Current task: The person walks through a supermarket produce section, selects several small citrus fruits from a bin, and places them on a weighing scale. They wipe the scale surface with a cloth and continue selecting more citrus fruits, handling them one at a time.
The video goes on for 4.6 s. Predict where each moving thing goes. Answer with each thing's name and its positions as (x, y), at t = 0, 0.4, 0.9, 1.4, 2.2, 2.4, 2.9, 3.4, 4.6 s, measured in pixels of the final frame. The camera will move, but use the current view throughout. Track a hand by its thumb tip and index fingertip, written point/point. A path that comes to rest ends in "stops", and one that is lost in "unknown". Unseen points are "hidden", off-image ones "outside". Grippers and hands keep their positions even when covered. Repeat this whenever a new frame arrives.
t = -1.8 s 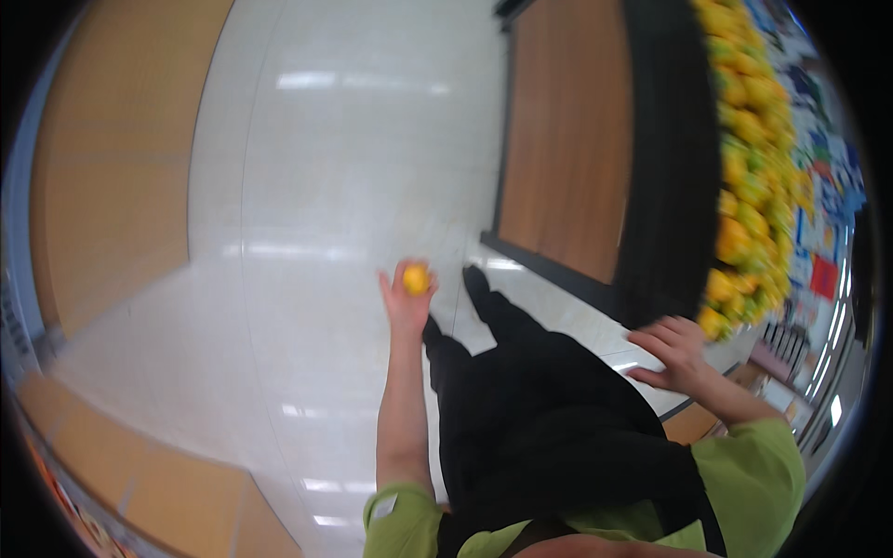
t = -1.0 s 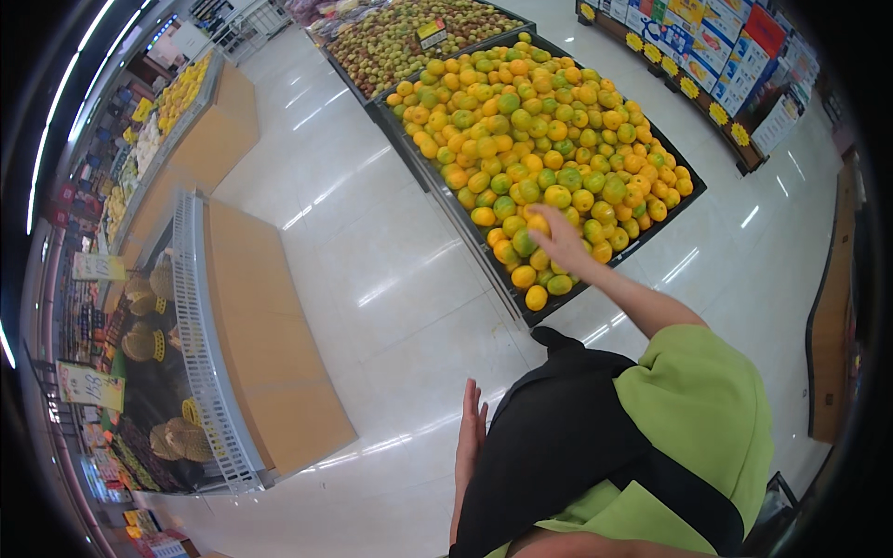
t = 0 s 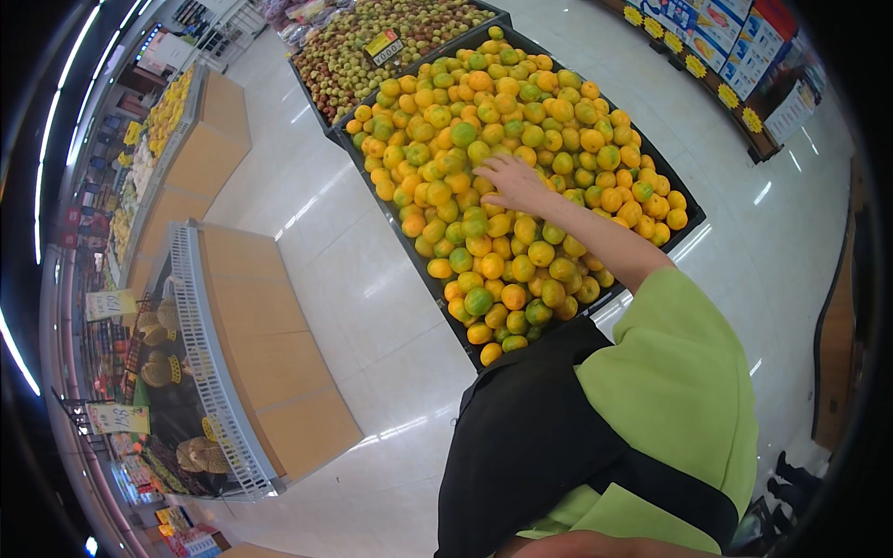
small yellow citrus fruit: hidden hidden hidden hidden hidden hidden hidden (584, 140) (551, 365)
left hand: (446, 388)/(444, 371) (444, 366)/(442, 356) (448, 359)/(446, 350) (447, 357)/(445, 350) (446, 352)/(443, 349) (448, 349)/(444, 346) (449, 352)/(445, 349) (448, 362)/(443, 361) (523, 366)/(535, 335)
right hand: (482, 202)/(477, 172) (435, 188)/(425, 170) (535, 139)/(537, 124) (514, 158)/(518, 131) (597, 123)/(597, 113) (570, 157)/(569, 136) (574, 138)/(581, 122) (579, 146)/(585, 131) (592, 351)/(573, 338)

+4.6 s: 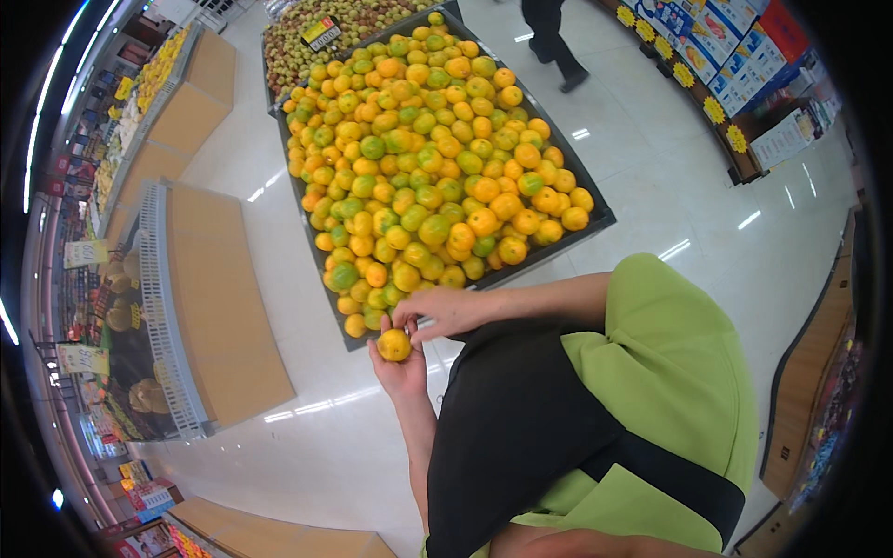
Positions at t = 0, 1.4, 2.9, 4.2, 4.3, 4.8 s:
small yellow citrus fruit: (395, 345) (556, 339) (615, 260) (619, 266) stops
left hand: (365, 340)/(383, 313) (537, 339)/(531, 326) (601, 268)/(583, 266) (605, 279)/(590, 273) stops
right hand: (415, 339)/(401, 321) (497, 154)/(492, 146) (437, 76)/(423, 71) (519, 133)/(512, 132) (519, 134)/(511, 132) (515, 126)/(503, 126)

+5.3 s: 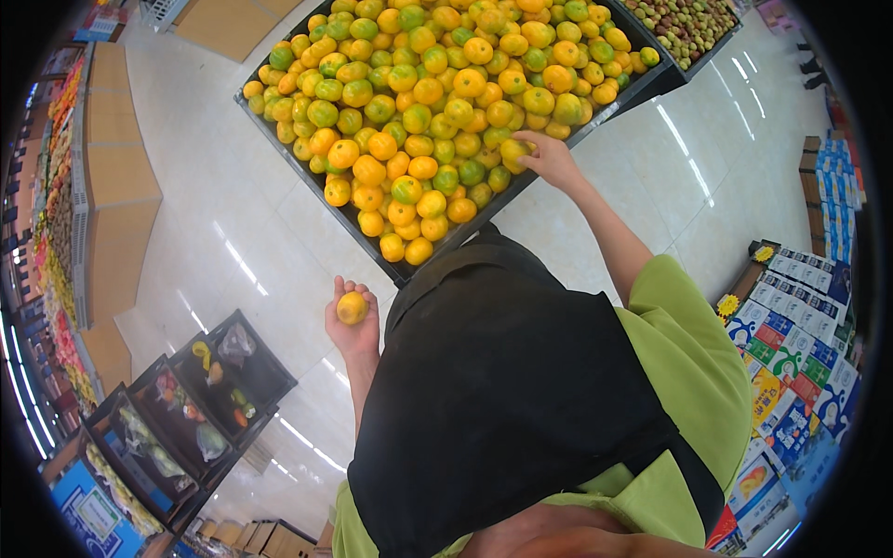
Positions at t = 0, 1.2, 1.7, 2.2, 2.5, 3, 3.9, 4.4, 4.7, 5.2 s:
small yellow citrus fruit: (352, 308) (368, 304) (366, 307) (365, 306) (386, 291) (399, 273) (358, 312) (355, 324) stops
large green citrus fruit: hidden hidden hidden (477, 181) (451, 171) (398, 226) (337, 277) (331, 291) stops
left hand: (335, 294)/(338, 277) (335, 284)/(355, 273) (338, 281)/(354, 272) (341, 280)/(356, 269) (365, 251)/(394, 238) (400, 248)/(393, 207) (322, 292)/(340, 266) (318, 307)/(333, 280) (316, 308)/(331, 282) (317, 303)/(335, 275)
right hand: (518, 158)/(513, 139) (505, 126)/(506, 106) (484, 205)/(478, 191) (488, 191)/(479, 172) (468, 190)/(449, 150) (442, 210)/(433, 169) (454, 207)/(452, 178) (450, 231)/(437, 202) (465, 182)/(467, 157) (375, 177)/(363, 141)

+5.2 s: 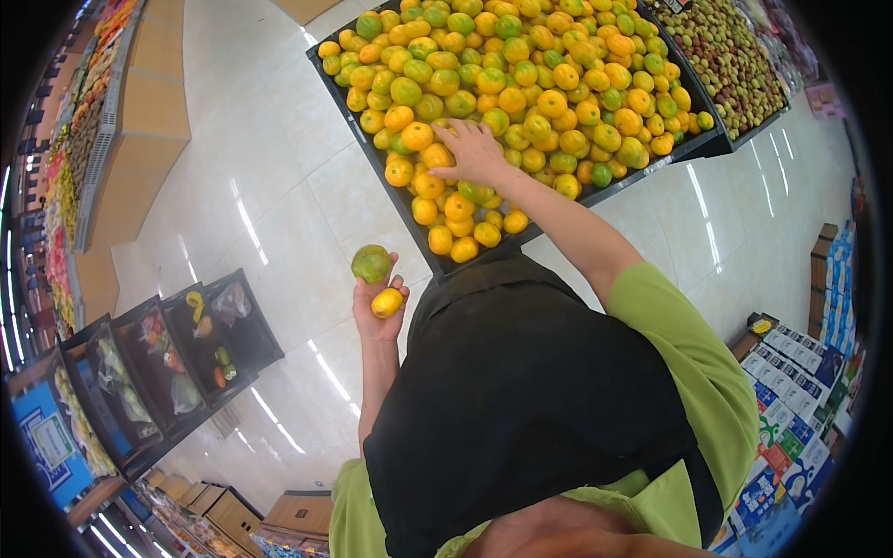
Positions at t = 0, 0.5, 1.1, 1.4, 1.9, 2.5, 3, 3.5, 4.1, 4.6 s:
small yellow citrus fruit: (386, 303) (382, 304) (381, 304) (382, 304) (382, 300) (383, 295) (384, 290) (389, 290) stops
large green citrus fruit: (371, 264) (363, 268) (362, 266) (366, 265) (367, 261) (369, 256) (370, 251) (375, 250) stops
right hand: (439, 168)/(437, 130) (513, 225)/(503, 214) (467, 185)/(475, 152) (472, 206)/(478, 179) (495, 240)/(480, 210) (452, 184)/(454, 159) (471, 219)/(460, 197) (512, 125)/(515, 95) (487, 196)/(484, 181) (490, 122)/(516, 116)

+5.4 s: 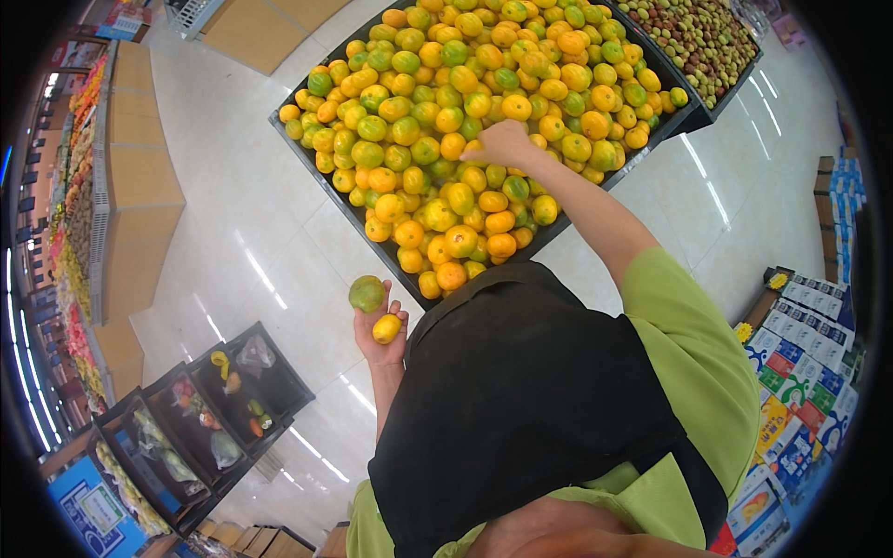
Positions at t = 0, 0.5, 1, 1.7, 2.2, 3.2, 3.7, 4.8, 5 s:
small yellow citrus fruit: (386, 328) (384, 326) (383, 319) (380, 323) (370, 324) (372, 322) (375, 317) (372, 321) (377, 311)
large green citrus fruit: (367, 293) (363, 292) (366, 289) (359, 297) (350, 299) (350, 298) (354, 290) (348, 292) (358, 278)
yellow-green citrus fruit: hidden hidden hidden hidden hidden hidden hidden (504, 131) (477, 158)
left hand: (352, 308)/(370, 284) (349, 307)/(366, 283) (351, 301)/(368, 279) (349, 310)/(362, 289) (339, 312)/(351, 289) (339, 310)/(353, 287) (343, 302)/(356, 281) (337, 306)/(354, 280) (341, 294)/(365, 263)
right hand: (469, 159)/(493, 148) (448, 220)/(437, 186) (502, 141)/(503, 139) (479, 126)/(483, 118) (495, 147)/(497, 126) (501, 143)/(496, 120) (504, 149)/(495, 141) (510, 148)/(498, 116) (478, 180)/(470, 138)

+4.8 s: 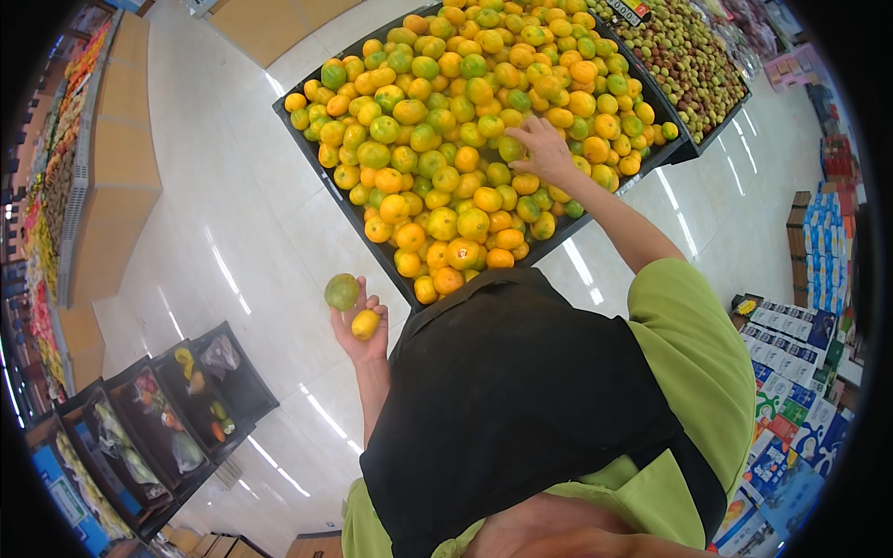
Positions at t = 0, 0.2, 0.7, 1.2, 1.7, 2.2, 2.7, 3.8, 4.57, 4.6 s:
small yellow citrus fruit: (364, 324) (374, 313) (390, 345) (310, 397) (292, 403) (320, 370) (298, 372) (161, 307) (114, 278) (113, 280)
large green citrus fruit: (342, 292) (356, 277) (363, 315) (288, 378) (282, 393) (312, 366) (289, 364) (143, 289) (105, 279) (104, 280)
yellow-green citrus fruit: (512, 146) (491, 168) (401, 299) (309, 360) (296, 380) (329, 357) (306, 353) (159, 274) (108, 267) (107, 269)
yellow citrus fruit with green patch: (397, 269) (397, 269) (397, 269) (397, 269) (397, 269) (411, 255) (341, 272) (172, 223) (118, 228) (117, 231)
left hand: (329, 305)/(348, 280) (338, 292)/(364, 262) (336, 336)/(369, 290) (274, 393)/(288, 358) (272, 401)/(283, 378) (305, 372)/(313, 356) (281, 371)/(289, 352) (138, 301)/(147, 272) (100, 291)/(106, 272) (100, 292)/(106, 274)
right hand: (516, 163)/(509, 131) (490, 188)/(486, 148) (419, 318)/(379, 269) (348, 319)/(332, 288) (392, 289)/(394, 272) (408, 261)/(412, 249) (344, 264)/(339, 268) (172, 220)/(169, 219) (112, 225)/(118, 228) (110, 228)/(116, 230)

